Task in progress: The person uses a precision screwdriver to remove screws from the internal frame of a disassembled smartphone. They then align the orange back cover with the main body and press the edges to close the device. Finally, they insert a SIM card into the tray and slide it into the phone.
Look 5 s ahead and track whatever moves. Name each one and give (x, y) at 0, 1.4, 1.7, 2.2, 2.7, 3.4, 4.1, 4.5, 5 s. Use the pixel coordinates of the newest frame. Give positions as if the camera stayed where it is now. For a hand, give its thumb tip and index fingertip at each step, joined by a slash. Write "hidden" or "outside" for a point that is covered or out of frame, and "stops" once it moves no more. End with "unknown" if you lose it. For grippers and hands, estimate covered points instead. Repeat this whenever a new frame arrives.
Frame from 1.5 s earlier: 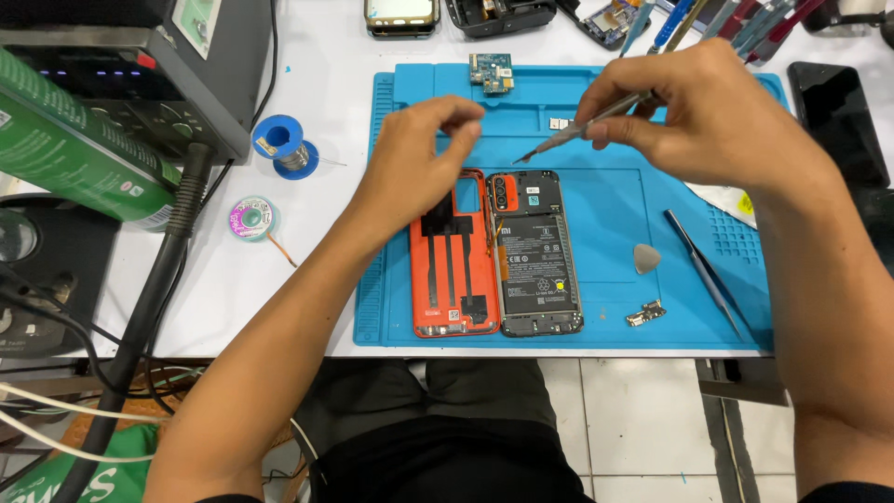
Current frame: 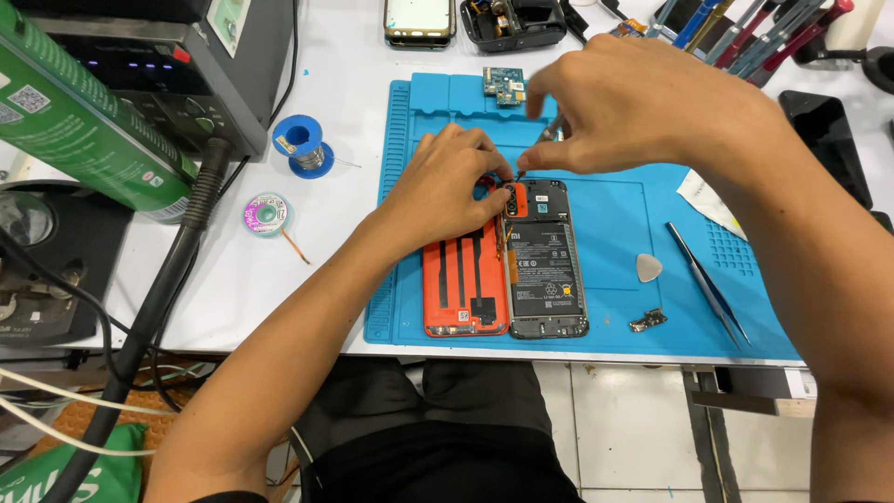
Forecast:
silver precision screwdriver: (553, 131) (569, 139) (605, 172) (545, 299) (573, 271) (624, 178) (637, 168) (633, 165) (627, 149)
left hand: (511, 191)/(509, 181) (512, 191)/(509, 182) (479, 177)/(507, 185) (481, 178)/(505, 181) (495, 162)/(510, 167) (543, 171)/(540, 171) (531, 147)/(530, 156) (528, 139)/(527, 147) (505, 174)/(515, 162)
right hand: (526, 164)/(539, 118) (548, 161)/(569, 148) (589, 194)/(585, 176) (561, 311)/(539, 296) (587, 279)/(575, 262) (627, 177)/(614, 170) (642, 171)/(635, 159) (641, 156)/(619, 157) (617, 156)/(615, 150)

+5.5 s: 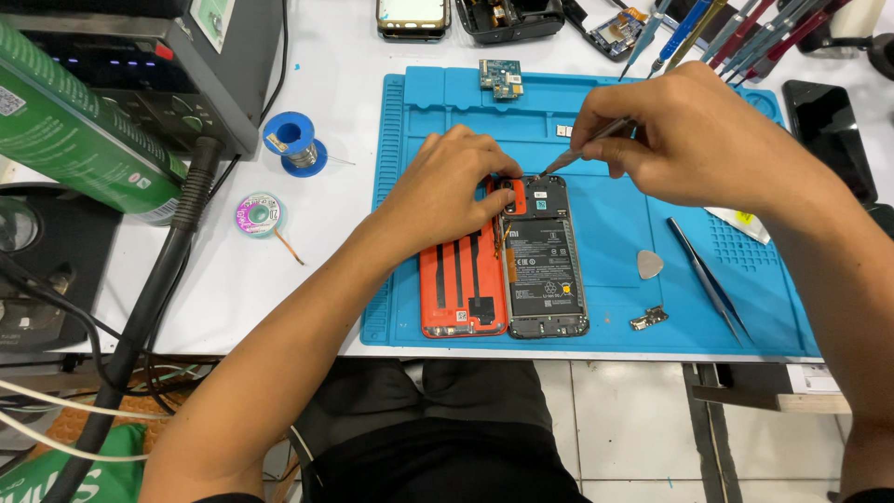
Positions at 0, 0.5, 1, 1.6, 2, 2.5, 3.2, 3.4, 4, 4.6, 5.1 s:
silver precision screwdriver: (594, 138) (556, 141) (567, 132) (576, 137) (575, 135) (616, 131) (639, 108) (641, 108) (637, 109) (588, 162) (573, 151)
left hand: (511, 192)/(520, 177) (512, 192)/(521, 177) (511, 193)/(520, 175) (514, 194)/(520, 177) (513, 193)/(521, 178) (539, 179)/(540, 179) (529, 148)/(532, 162) (532, 152)/(533, 159) (525, 139)/(528, 148) (506, 170)/(515, 184) (510, 173)/(514, 185)
right hand: (597, 148)/(580, 150) (537, 143)/(581, 151) (567, 148)/(560, 131) (566, 147)/(579, 147) (555, 162)/(589, 144) (592, 156)/(601, 153) (628, 129)/(633, 117) (630, 128)/(634, 112) (622, 124)/(626, 118) (606, 169)/(578, 167) (546, 186)/(578, 141)

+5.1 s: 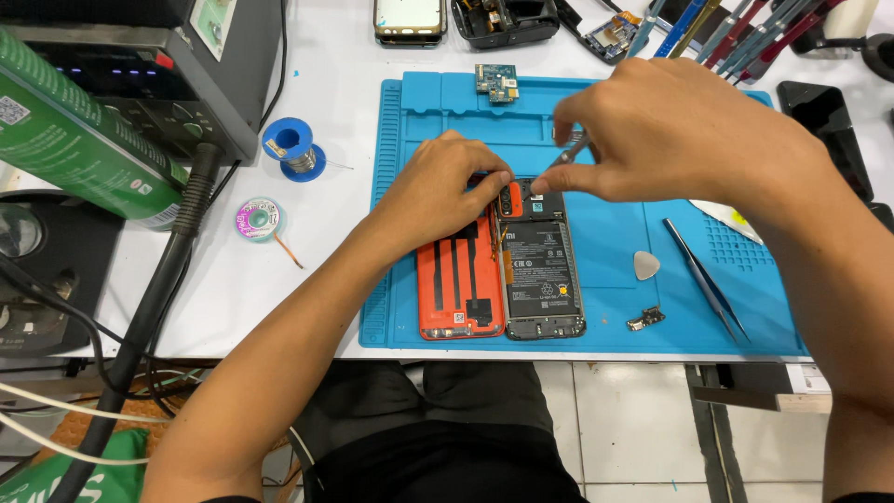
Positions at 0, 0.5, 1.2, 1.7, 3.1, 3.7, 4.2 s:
silver precision screwdriver: (568, 154) (571, 155) (571, 154) (625, 155) (623, 203) stops
left hand: (507, 175)/(511, 188) (506, 175)/(514, 187) (504, 175)/(513, 186) (506, 178)/(510, 184) (536, 177)/(529, 191) (504, 146)/(497, 131) (438, 229)/(415, 242)
right hand: (543, 188)/(574, 144) (544, 172)/(608, 164) (578, 163)/(570, 159) (631, 165)/(620, 150) (553, 354)/(581, 232) (568, 252)/(545, 247) (571, 253)/(547, 244)

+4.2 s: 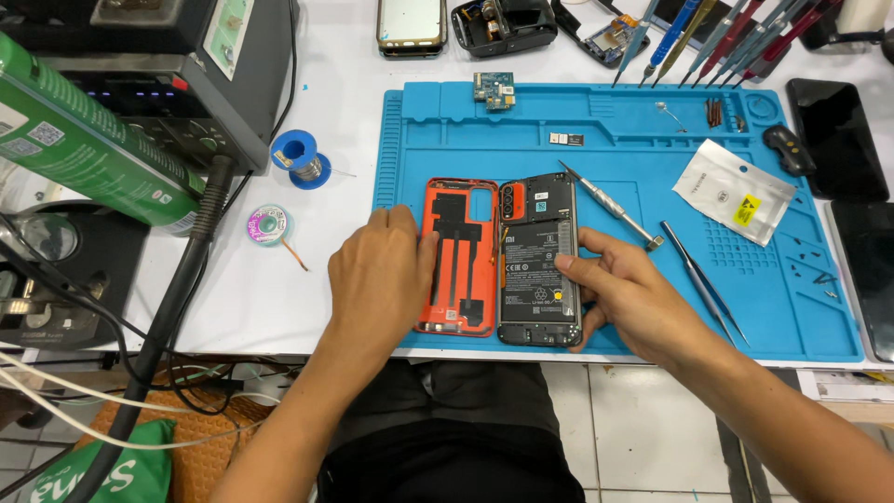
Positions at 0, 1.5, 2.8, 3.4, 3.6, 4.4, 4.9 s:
black smartphone body: (539, 260) (598, 272) (588, 288) (579, 293) (581, 292) (521, 270) (507, 301)
orange phone back cover: (455, 257) (560, 262) (560, 282) (551, 283) (558, 283) (496, 260) (504, 256)
left hand: (428, 232)/(407, 245) (571, 339)/(531, 250) (587, 369)/(540, 247) (566, 354)/(538, 246) (551, 372)/(557, 252) (525, 298)/(505, 229) (461, 280)/(466, 239)
right hand: (554, 254)/(534, 246) (587, 299)/(586, 264) (588, 314)/(567, 244) (576, 322)/(565, 246) (567, 356)/(579, 262) (507, 332)/(518, 275) (555, 299)/(540, 295)

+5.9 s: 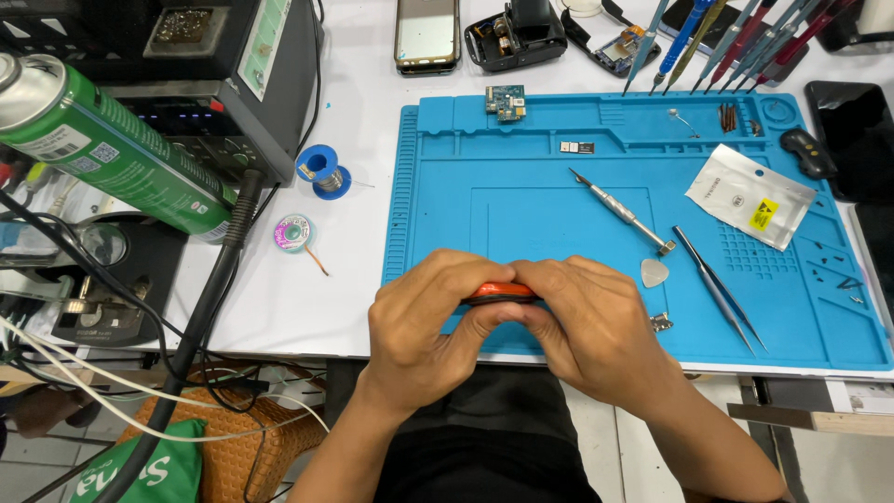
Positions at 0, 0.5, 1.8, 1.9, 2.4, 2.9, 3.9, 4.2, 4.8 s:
black smartphone body: (503, 299) (510, 301) (590, 301) (596, 290) (557, 276) (500, 292) (511, 295) (490, 294) (485, 292)
orange phone back cover: (503, 291) (510, 294) (590, 294) (596, 283) (557, 271) (500, 287) (511, 290) (490, 288) (484, 286)
left hand: (515, 305)/(506, 279) (516, 301)/(517, 283) (542, 304)/(536, 296) (547, 296)/(544, 274) (526, 275)/(528, 269) (511, 272)/(516, 289) (504, 299)/(493, 280) (478, 285)/(476, 286) (465, 297)/(459, 284)
right hand: (512, 312)/(505, 277) (519, 306)/(513, 286) (623, 305)/(614, 276) (635, 294)/(626, 265) (597, 279)/(633, 235) (539, 291)/(542, 280) (533, 298)/(534, 289) (501, 289)/(490, 267) (522, 282)/(513, 281)

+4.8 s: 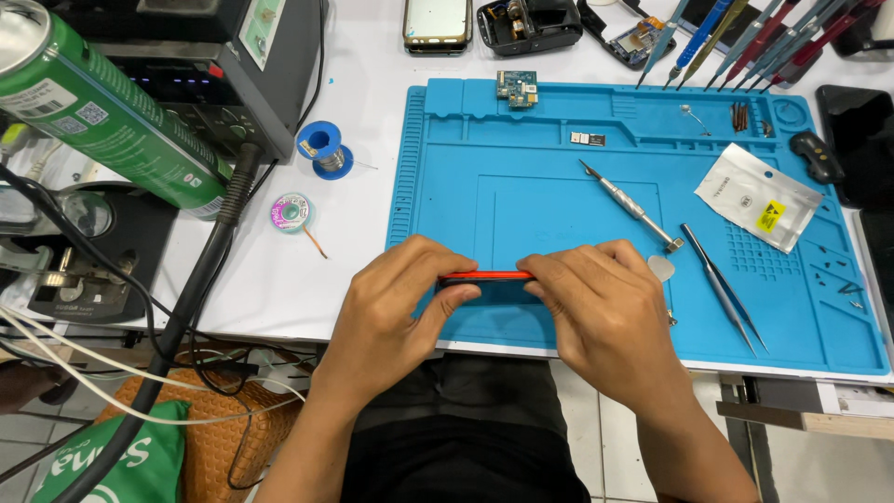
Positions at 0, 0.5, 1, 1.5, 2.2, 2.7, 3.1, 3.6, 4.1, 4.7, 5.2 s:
black smartphone body: (496, 281) (538, 298) (531, 300) (567, 317) (572, 307) (576, 294) (549, 291) (507, 312) (523, 294) (532, 307) (534, 300)
orange phone back cover: (496, 275) (538, 292) (531, 293) (567, 310) (572, 298) (577, 285) (549, 284) (507, 306) (523, 288) (533, 301) (534, 291)
left hand: (477, 286)/(471, 272) (500, 299)/(491, 294) (525, 303)/(525, 280) (569, 330)/(565, 300) (550, 312)/(548, 287) (564, 304)/(548, 266) (553, 280)/(543, 280) (565, 295)/(556, 284) (513, 298)/(504, 287) (516, 311)/(507, 307) (499, 306)/(485, 288)
right hand: (534, 273)/(524, 271) (526, 279)/(509, 292) (564, 300)/(535, 273) (583, 313)/(561, 295) (590, 313)/(580, 279) (620, 298)/(604, 268) (574, 301)/(598, 250) (577, 304)/(575, 289) (563, 298)/(579, 270) (574, 304)/(581, 286) (579, 297)/(601, 268)

